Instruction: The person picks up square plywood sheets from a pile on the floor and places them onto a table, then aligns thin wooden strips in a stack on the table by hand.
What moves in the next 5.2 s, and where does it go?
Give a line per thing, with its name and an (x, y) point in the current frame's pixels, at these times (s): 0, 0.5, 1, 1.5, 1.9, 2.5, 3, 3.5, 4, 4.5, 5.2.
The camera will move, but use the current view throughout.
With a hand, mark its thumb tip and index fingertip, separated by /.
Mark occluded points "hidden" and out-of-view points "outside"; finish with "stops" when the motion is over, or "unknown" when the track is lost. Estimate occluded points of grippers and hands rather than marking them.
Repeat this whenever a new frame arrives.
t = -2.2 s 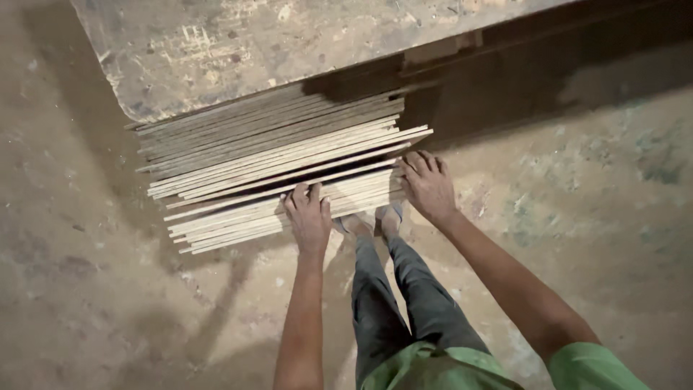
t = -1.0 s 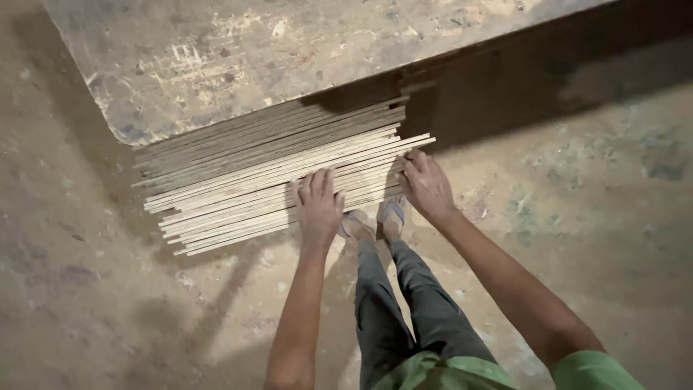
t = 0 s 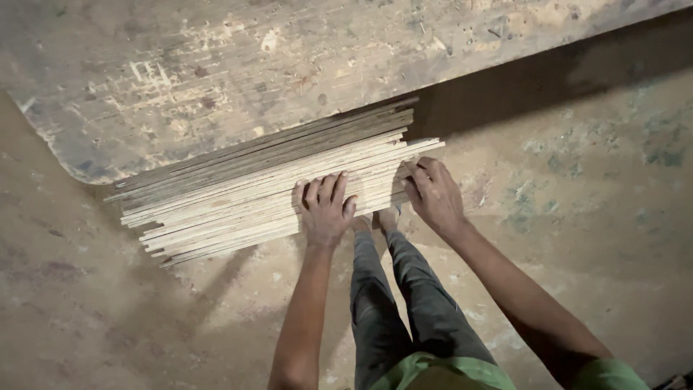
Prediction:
right hand: (408, 184)/(408, 162) (431, 211)/(435, 194) (429, 214)/(426, 197) (424, 215)/(416, 196) (425, 211)/(415, 191) (424, 206)/(410, 185) (424, 201)/(411, 180) (421, 195)/(407, 174) (420, 190)/(406, 168) (419, 182)/(404, 162) (417, 179)/(402, 154)

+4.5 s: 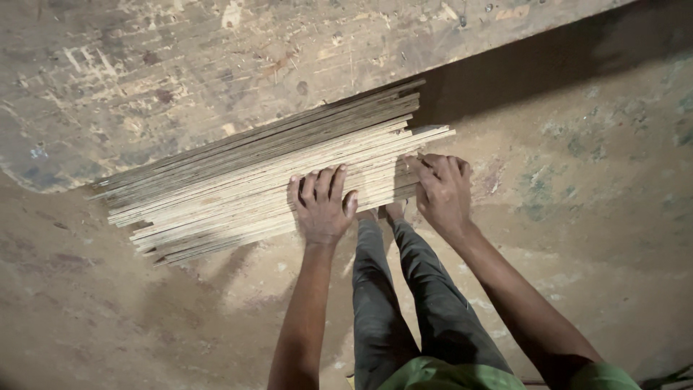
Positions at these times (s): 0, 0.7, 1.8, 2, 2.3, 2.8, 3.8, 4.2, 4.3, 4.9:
right hand: (426, 176)/(410, 154) (424, 172)/(407, 145) (418, 160)/(397, 133) (417, 156)/(397, 128) (416, 154)/(397, 123) (414, 153)/(395, 118) (413, 149)/(393, 102) (414, 146)/(399, 106) (413, 145)/(398, 104) (412, 136)/(397, 108)

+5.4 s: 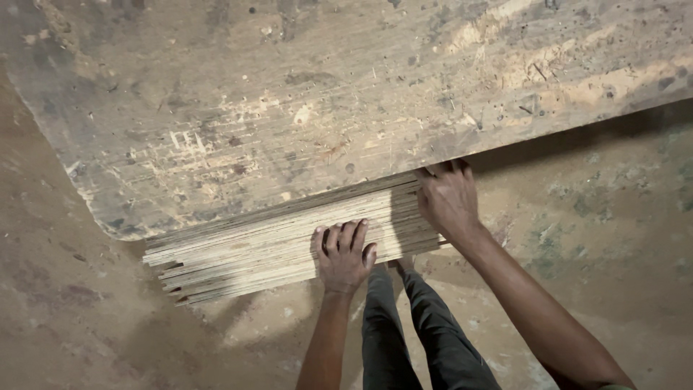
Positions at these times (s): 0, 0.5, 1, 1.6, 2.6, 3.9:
right hand: (429, 191)/(416, 168) (429, 188)/(416, 170) (426, 182)/(418, 173) (426, 179)/(425, 175) (421, 172)/(428, 181) (423, 159)/(423, 154)

